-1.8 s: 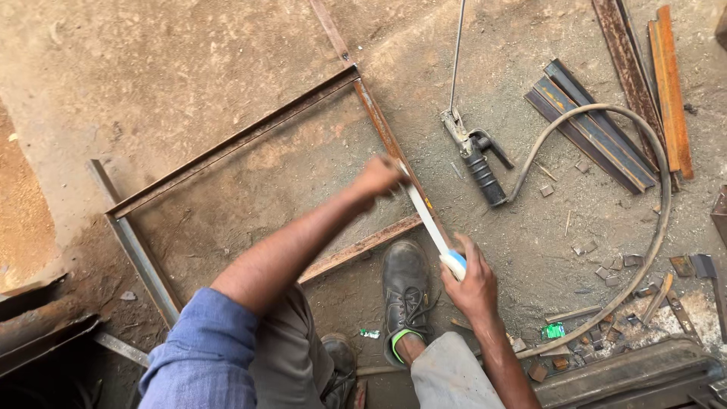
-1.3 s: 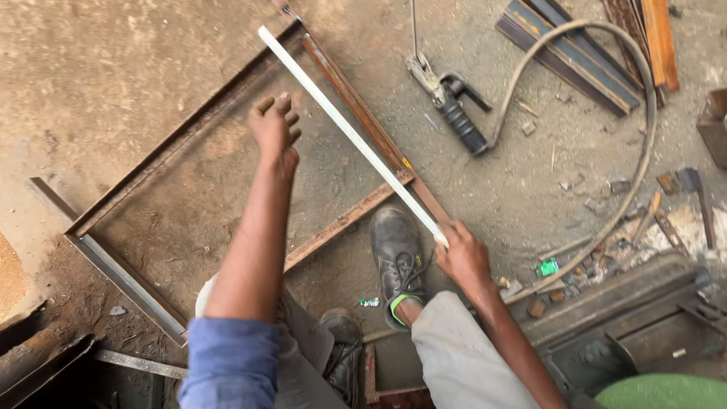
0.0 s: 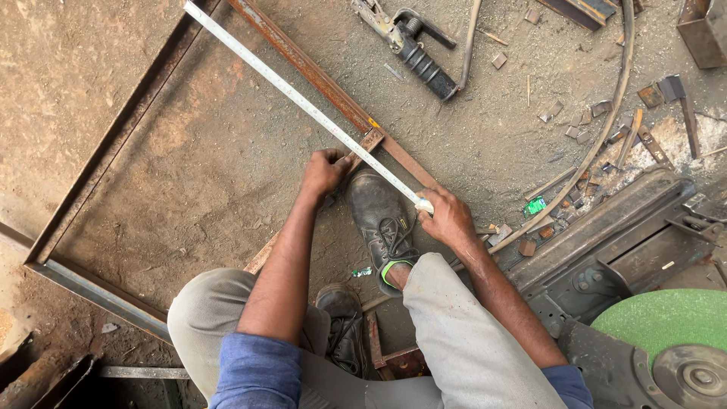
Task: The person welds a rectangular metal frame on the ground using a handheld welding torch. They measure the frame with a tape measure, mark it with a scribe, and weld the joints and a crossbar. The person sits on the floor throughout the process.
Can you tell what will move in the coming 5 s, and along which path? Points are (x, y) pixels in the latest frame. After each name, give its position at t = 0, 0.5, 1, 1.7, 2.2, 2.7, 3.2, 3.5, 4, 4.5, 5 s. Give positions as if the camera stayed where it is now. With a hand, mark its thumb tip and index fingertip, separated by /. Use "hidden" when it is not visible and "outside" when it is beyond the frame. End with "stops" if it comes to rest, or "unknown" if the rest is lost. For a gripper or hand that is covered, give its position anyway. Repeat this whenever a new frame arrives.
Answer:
white tape measure: (426, 206) (428, 207) (430, 210) (482, 176) (546, 156) stops
short metal scribe rod: (551, 183) (551, 183) (551, 183) (551, 183) (551, 183) (551, 183) (551, 183) (551, 183) (546, 173) (484, 152) (418, 155)
rusty angle iron crossbar: (266, 252) (268, 248) (270, 251) (277, 251) (283, 246) (286, 245) (289, 243) (356, 172) (341, 180) (309, 239) (311, 236)
left hand: (346, 160)/(344, 159) (348, 160)/(347, 160) (351, 160)/(349, 159) (363, 145)/(362, 145) (362, 147)/(359, 147) (362, 147)/(359, 149) (359, 149)/(357, 151) (358, 155)/(357, 157) (355, 154)/(355, 156) (386, 139)/(385, 142) (388, 136)/(389, 140)
right hand: (420, 215)/(421, 192) (422, 216)/(424, 195) (423, 217)/(422, 196) (470, 180)/(486, 144) (383, 161)/(382, 160) (365, 163)/(360, 165) (364, 164)/(359, 162) (375, 171)/(375, 176) (529, 184)/(554, 176) (487, 174)/(483, 169) (430, 167)/(432, 162)

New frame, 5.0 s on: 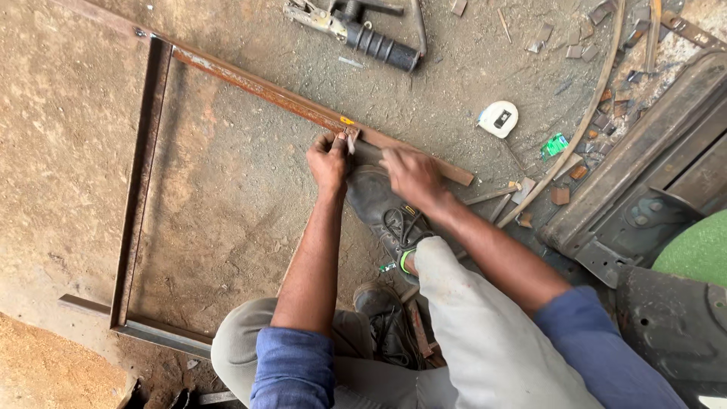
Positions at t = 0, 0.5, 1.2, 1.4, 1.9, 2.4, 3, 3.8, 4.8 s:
welding electrode holder: (358, 35) (358, 35) (358, 35) (358, 35) (358, 35) (358, 35) (358, 35) (353, 39) (526, 262)
short metal scribe rod: (375, 151) (376, 162) (409, 79) (410, 91) (434, 126) stops
rusty angle iron crossbar: (298, 250) (295, 257) (297, 254) (296, 254) (302, 245) (352, 162) (354, 165) (298, 260) (287, 248)
left hand: (343, 139)/(344, 142) (343, 141)/(342, 143) (345, 144)/(343, 145) (346, 143)/(346, 144) (346, 146)/(348, 148) (344, 152)/(346, 152) (345, 153)/(348, 155) (343, 150)/(343, 152) (338, 137)/(335, 139)
right hand: (384, 163)/(386, 158) (384, 172)/(394, 170) (405, 110)/(398, 116) (412, 117)/(409, 121) (387, 176)/(384, 158) (361, 190)/(360, 162) (363, 191)/(361, 164) (367, 61)/(353, 20) (506, 290)/(539, 242)

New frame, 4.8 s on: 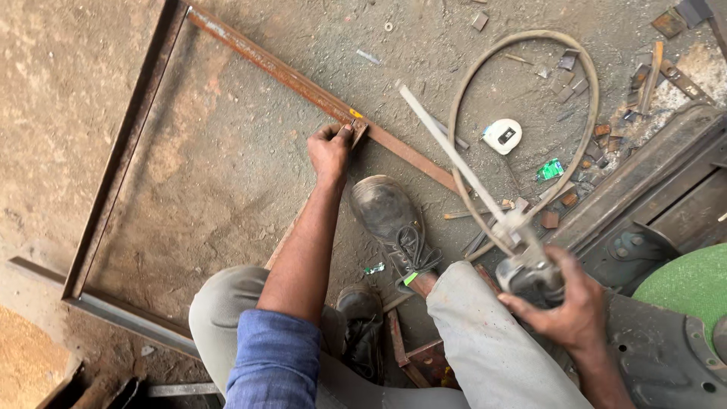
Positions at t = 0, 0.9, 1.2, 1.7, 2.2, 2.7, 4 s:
welding electrode holder: (532, 270) (513, 284) (515, 282) (518, 281) (517, 284) (510, 279) (507, 280)
right hand: (507, 297)/(545, 250) (497, 315)/(518, 260) (498, 313)/(519, 257) (502, 309)/(522, 253) (503, 313)/(521, 254) (494, 305)/(514, 249) (496, 305)/(515, 247)

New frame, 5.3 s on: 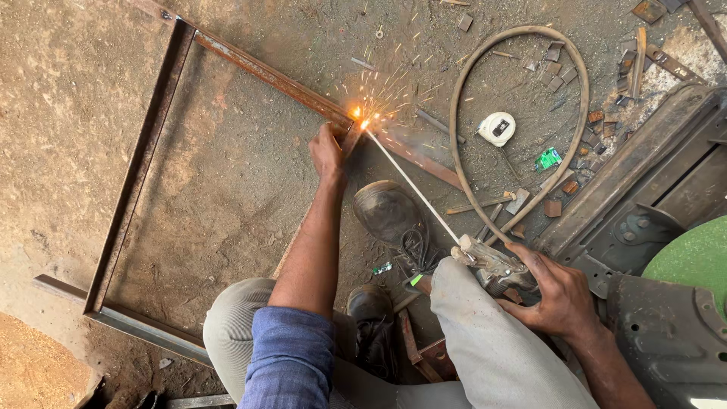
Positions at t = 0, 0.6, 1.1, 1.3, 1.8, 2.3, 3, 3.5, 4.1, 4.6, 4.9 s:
welding electrode holder: (505, 274) (529, 259) (535, 260) (532, 255) (527, 248) (572, 207) outside hidden outside outside outside
rusty angle iron crossbar: (289, 248) (331, 208) stops
left hand: (329, 124)/(343, 134) (311, 123)/(330, 126) (331, 116)/(329, 129) (339, 117)/(336, 133) (339, 122)/(333, 138) (305, 146)/(315, 153) (180, 321)/(189, 300) (230, 341)/(225, 310) (240, 349)/(232, 314) (304, 311)/(284, 315) (315, 318)/(301, 322)
right hand: (494, 302)/(512, 242) (504, 283)/(537, 233) (515, 284)/(532, 247) (508, 282)/(529, 245) (499, 277)/(522, 235) (545, 233)/(560, 188) outside unknown

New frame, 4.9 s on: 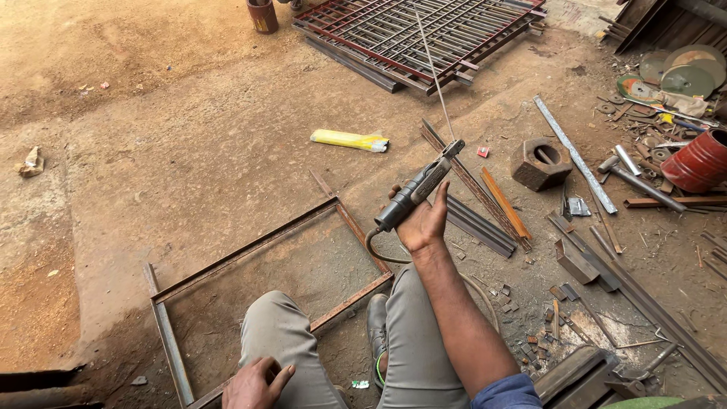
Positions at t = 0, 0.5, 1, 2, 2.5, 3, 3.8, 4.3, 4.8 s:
welding electrode holder: (420, 187) (409, 183) (401, 186) (336, 202) (276, 208) (262, 214) (240, 225) (247, 225) (246, 235)
grey angle iron bar: (174, 353) (174, 353) (174, 353) (174, 353) (174, 353) (174, 353) (174, 353) (185, 362) (180, 318)
left hand: (293, 370)/(276, 374) (293, 372)/(279, 368) (243, 357)/(240, 344) outside outside outside (209, 355)/(202, 357) (191, 331)/(170, 325) (191, 330)/(184, 326)
right hand: (450, 184)/(411, 181) (421, 183)/(398, 177) (417, 188)/(397, 176) (378, 207)/(327, 209) (299, 193)/(267, 206) (286, 194)/(250, 220) (253, 211)/(239, 234) (249, 230)/(253, 232) (244, 251)/(254, 239)

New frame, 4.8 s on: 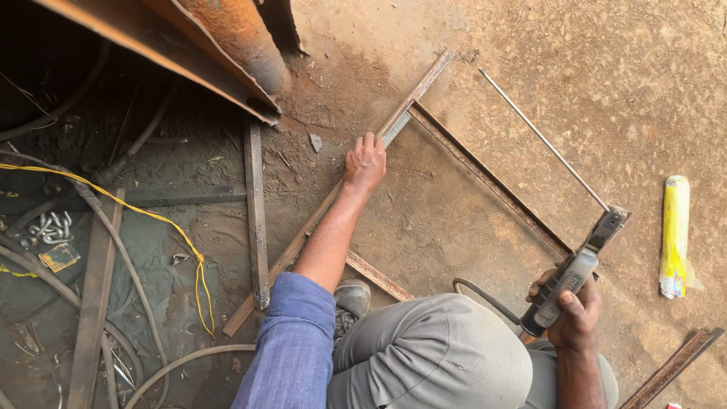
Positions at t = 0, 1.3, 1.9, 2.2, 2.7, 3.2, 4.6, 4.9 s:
welding electrode holder: (575, 273) (544, 272) (534, 266) (541, 266) (544, 266) (544, 265) (496, 257) (499, 252)
left hand: (374, 151)/(375, 141) (371, 145)/(366, 130) (373, 145)/(366, 130) (371, 143)/(365, 131) (369, 141)/(361, 128) (370, 143)/(362, 128) (379, 138)/(377, 125) (384, 137)/(378, 131)
right hand: (560, 292)/(560, 266) (516, 297)/(540, 271) (504, 294)/(535, 269) (509, 294)/(541, 267) (510, 292)/(544, 267) (511, 291)/(542, 268) (472, 286)/(506, 267) (472, 283)/(503, 271)

